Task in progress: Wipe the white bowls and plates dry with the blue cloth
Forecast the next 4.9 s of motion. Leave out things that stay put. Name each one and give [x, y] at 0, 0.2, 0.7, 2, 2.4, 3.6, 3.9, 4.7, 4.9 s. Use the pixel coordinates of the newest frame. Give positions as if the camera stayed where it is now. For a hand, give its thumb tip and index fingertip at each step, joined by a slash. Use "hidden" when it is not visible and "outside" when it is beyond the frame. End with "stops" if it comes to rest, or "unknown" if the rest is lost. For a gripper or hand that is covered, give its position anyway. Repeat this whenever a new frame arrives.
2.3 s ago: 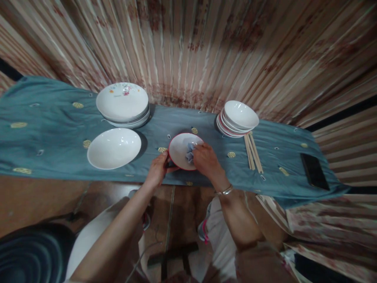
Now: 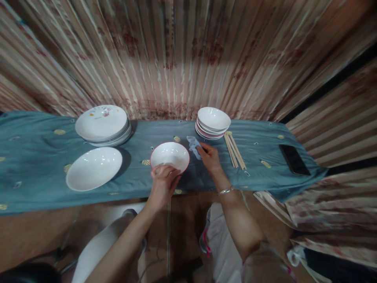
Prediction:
white bowl with red rim and red motifs: [170, 158] [169, 157] [166, 154] [160, 154] [157, 154] [155, 158] [157, 154] [172, 155] [168, 157]
blue cloth: [194, 146] [192, 148] [186, 142] [174, 144] [175, 145] [162, 143] [178, 151] [186, 143] [181, 142]
left hand: [179, 176]/[182, 173] [180, 174]/[182, 173] [157, 155]/[157, 156] [148, 158]/[150, 157] [146, 157]/[148, 152] [146, 156]/[149, 158] [143, 156]/[146, 159] [158, 156]/[162, 155] [154, 154]/[160, 154]
right hand: [196, 146]/[191, 145] [194, 148]/[191, 149] [191, 141]/[188, 134] [176, 141]/[171, 140] [175, 144]/[172, 140] [165, 146]/[159, 137] [177, 143]/[171, 143] [187, 140]/[182, 136] [182, 141]/[177, 135]

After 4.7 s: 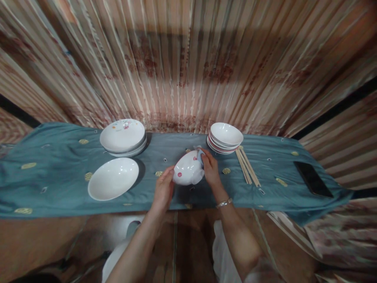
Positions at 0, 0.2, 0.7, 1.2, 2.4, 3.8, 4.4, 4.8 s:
white bowl with red rim and red motifs: [188, 168] [185, 170] [186, 161] [180, 168] [174, 165] [192, 160] [183, 170] [184, 169]
blue cloth: [200, 156] [197, 155] [172, 169] [192, 158] [180, 178] [178, 165] [188, 159] [196, 157]
left hand: [176, 168]/[178, 167] [173, 167]/[177, 167] [172, 169]/[172, 170] [168, 167]/[168, 169] [161, 165]/[167, 158] [181, 171]/[179, 169] [178, 168]/[177, 172] [173, 168]/[171, 173]
right hand: [202, 153]/[197, 149] [198, 155]/[192, 149] [175, 177]/[168, 164] [194, 158]/[190, 151] [176, 189]/[186, 170] [180, 178]/[173, 163] [190, 167]/[185, 153] [198, 159]/[193, 151]

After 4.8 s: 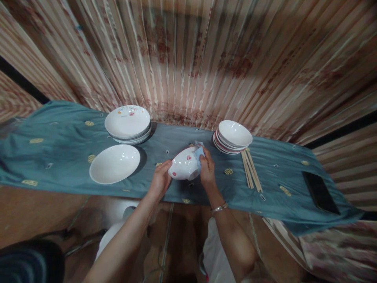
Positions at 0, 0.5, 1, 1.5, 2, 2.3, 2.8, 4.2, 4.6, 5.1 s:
white bowl with red rim and red motifs: [185, 164] [182, 162] [190, 162] [188, 166] [192, 160] [192, 160] [184, 165] [192, 162] [183, 166] [181, 161]
blue cloth: [199, 153] [200, 163] [209, 158] [202, 155] [174, 164] [174, 164] [196, 154] [174, 165] [192, 155] [198, 161]
left hand: [174, 162]/[172, 167] [167, 158]/[168, 161] [176, 162]/[175, 162] [176, 161]/[175, 165] [175, 163]/[175, 163] [176, 164]/[176, 164] [173, 162]/[172, 164] [177, 167]/[177, 164] [175, 162]/[175, 163] [166, 158]/[171, 154]
right hand: [201, 155]/[197, 147] [202, 158]/[195, 154] [210, 155]/[204, 155] [205, 156]/[198, 149] [179, 171]/[173, 155] [177, 172]/[172, 157] [199, 158]/[195, 146] [176, 174]/[170, 161] [194, 161]/[192, 146] [199, 156]/[194, 151]

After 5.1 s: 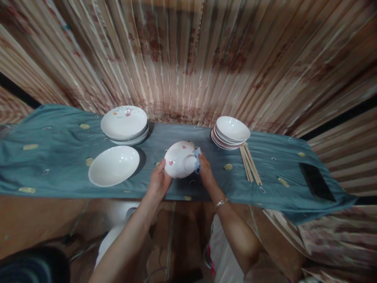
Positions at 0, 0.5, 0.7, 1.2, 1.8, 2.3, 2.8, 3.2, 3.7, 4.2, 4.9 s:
white bowl with red rim and red motifs: [181, 160] [176, 161] [176, 161] [175, 159] [183, 157] [187, 162] [191, 168] [193, 170] [186, 163] [179, 166] [173, 162]
blue cloth: [197, 159] [191, 162] [189, 164] [179, 168] [174, 167] [183, 162] [184, 161] [199, 156] [204, 160] [196, 161] [180, 172]
left hand: [166, 157]/[171, 153] [163, 159]/[170, 153] [163, 159]/[171, 153] [162, 159]/[170, 151] [174, 160]/[173, 163] [183, 168]/[184, 168] [189, 174]/[189, 174] [187, 173]/[187, 178] [176, 164]/[174, 168] [164, 164]/[168, 156] [161, 161]/[167, 155]
right hand: [198, 153]/[193, 149] [194, 161]/[191, 153] [189, 167]/[193, 155] [179, 176]/[186, 160] [176, 176]/[172, 162] [185, 168]/[181, 152] [188, 167]/[180, 157] [203, 153]/[194, 149] [204, 152]/[198, 155] [198, 159]/[190, 158] [178, 181]/[184, 162]

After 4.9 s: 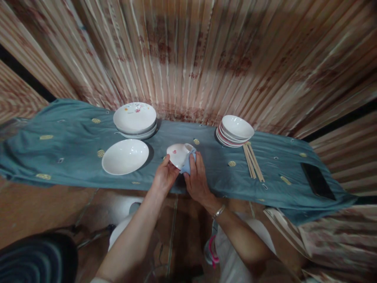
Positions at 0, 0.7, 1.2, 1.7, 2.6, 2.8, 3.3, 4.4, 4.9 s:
blue cloth: [187, 164] [182, 158] [183, 160] [184, 156] [188, 165] [183, 165] [198, 163] [195, 159] [194, 163]
left hand: [169, 155]/[174, 149] [177, 156]/[179, 149] [171, 157]/[176, 150] [176, 155]/[176, 158] [166, 155]/[167, 151] [164, 156]/[165, 148] [168, 153]/[167, 155] [177, 151]/[173, 157] [174, 151]/[174, 156]
right hand: [185, 172]/[191, 155] [180, 165]/[184, 148] [180, 170]/[183, 154] [182, 162]/[186, 149] [188, 164]/[192, 155] [181, 172]/[187, 159] [201, 166]/[199, 153] [197, 165]/[193, 152] [197, 167]/[188, 157]

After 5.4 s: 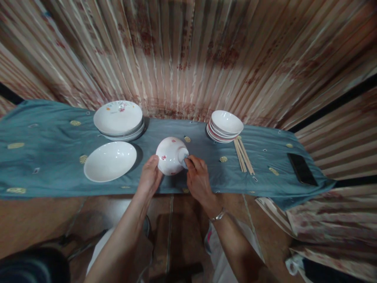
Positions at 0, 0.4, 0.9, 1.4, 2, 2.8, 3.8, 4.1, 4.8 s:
white bowl with red rim and red motifs: [171, 156] [172, 155] [172, 155] [177, 155] [176, 155] [170, 155] [180, 154] [180, 154] [175, 153]
blue cloth: [185, 162] [184, 158] [182, 165] [186, 157] [194, 162] [176, 167] [192, 155] [195, 155] [187, 167]
left hand: [162, 152]/[161, 157] [163, 153]/[163, 156] [162, 153]/[162, 155] [169, 156]/[169, 158] [166, 156]/[165, 159] [158, 153]/[160, 152] [172, 155]/[172, 158] [172, 156]/[172, 158] [165, 152]/[166, 154]
right hand: [191, 169]/[182, 159] [188, 165]/[181, 151] [187, 169]/[176, 161] [191, 165]/[181, 156] [197, 160]/[192, 153] [174, 181]/[177, 163] [196, 164]/[190, 147] [198, 162]/[194, 147] [187, 168]/[188, 153]

